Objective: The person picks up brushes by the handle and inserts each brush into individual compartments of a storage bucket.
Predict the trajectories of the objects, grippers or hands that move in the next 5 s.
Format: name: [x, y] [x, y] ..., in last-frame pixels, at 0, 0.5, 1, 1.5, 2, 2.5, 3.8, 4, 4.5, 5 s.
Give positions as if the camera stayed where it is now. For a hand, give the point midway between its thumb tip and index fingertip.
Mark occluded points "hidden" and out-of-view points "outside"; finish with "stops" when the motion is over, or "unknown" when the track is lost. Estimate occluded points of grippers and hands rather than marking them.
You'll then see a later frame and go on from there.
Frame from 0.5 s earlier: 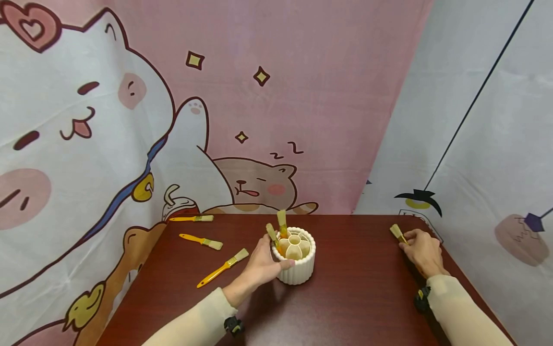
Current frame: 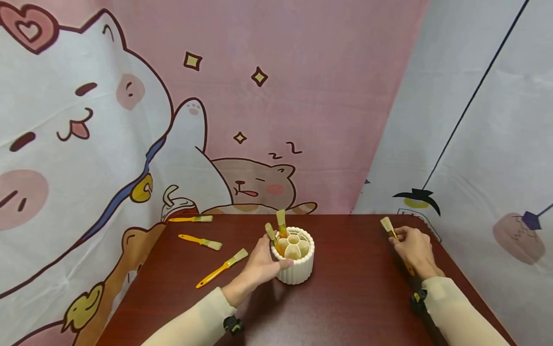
yellow-handled brush: [397, 243] [389, 241] [380, 239] [367, 239] [352, 239] [332, 239] [290, 238] [288, 236] [284, 245] [281, 249]
right hand: [400, 237] [390, 233] [382, 232] [370, 232] [356, 234] [337, 234] [299, 231] [297, 230] [293, 242] [291, 252]

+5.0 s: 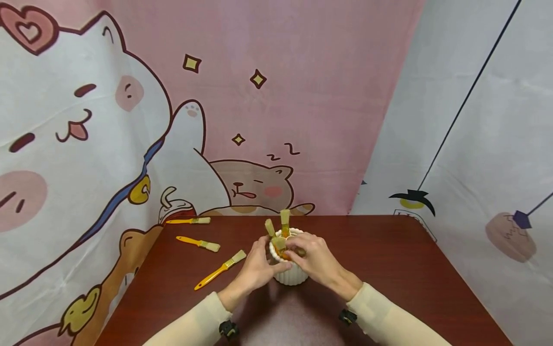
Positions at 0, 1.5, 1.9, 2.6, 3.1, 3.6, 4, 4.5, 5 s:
yellow-handled brush: [221, 269] [221, 269] [226, 266] [225, 267] [226, 265] [227, 259] [229, 249] [232, 242] [241, 238]
left hand: [288, 251] [273, 253] [242, 260] [232, 268] [232, 267] [234, 260] [235, 253] [240, 242] [246, 236]
right hand: [290, 252] [304, 243] [303, 244] [301, 245] [298, 246] [299, 247] [303, 243] [306, 240] [302, 244]

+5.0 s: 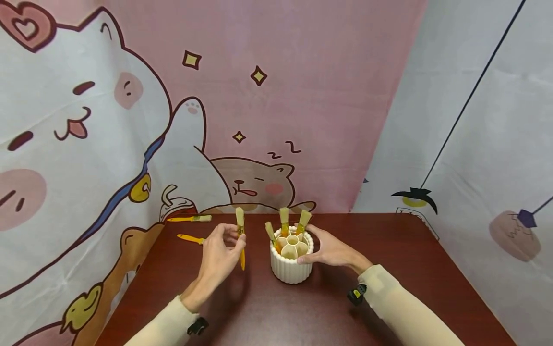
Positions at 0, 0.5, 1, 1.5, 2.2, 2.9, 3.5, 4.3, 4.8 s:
yellow-handled brush: [241, 237] [249, 232] [260, 226] [270, 229] [274, 235] stops
left hand: [247, 235] [255, 229] [265, 225] [274, 229] [279, 236] [281, 242] [281, 250] [271, 249] [263, 249]

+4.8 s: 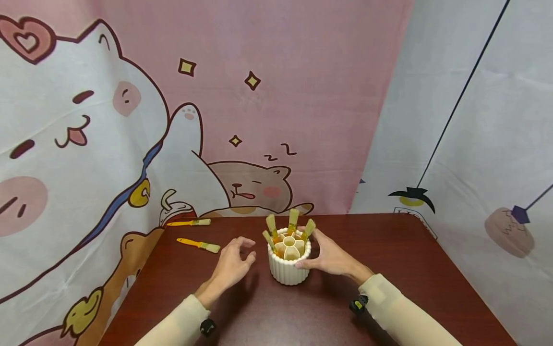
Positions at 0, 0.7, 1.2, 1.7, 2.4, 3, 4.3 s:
left hand: [261, 250] [241, 247] [222, 244] [208, 246] [210, 250] [208, 251] [214, 242]

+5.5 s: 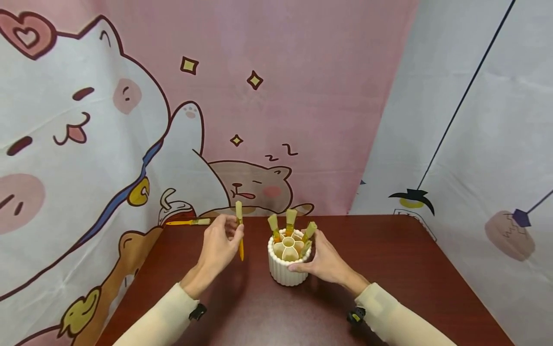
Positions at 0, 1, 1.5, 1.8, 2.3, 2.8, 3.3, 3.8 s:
yellow-handled brush: [240, 231] [270, 235] stops
yellow-handled brush: [188, 222] [188, 222] [188, 222] [188, 222] [188, 222] [188, 222] [190, 223] [192, 238]
left hand: [246, 225] [275, 234] [278, 248] [270, 241] [221, 229] [206, 231] [206, 228] [203, 239]

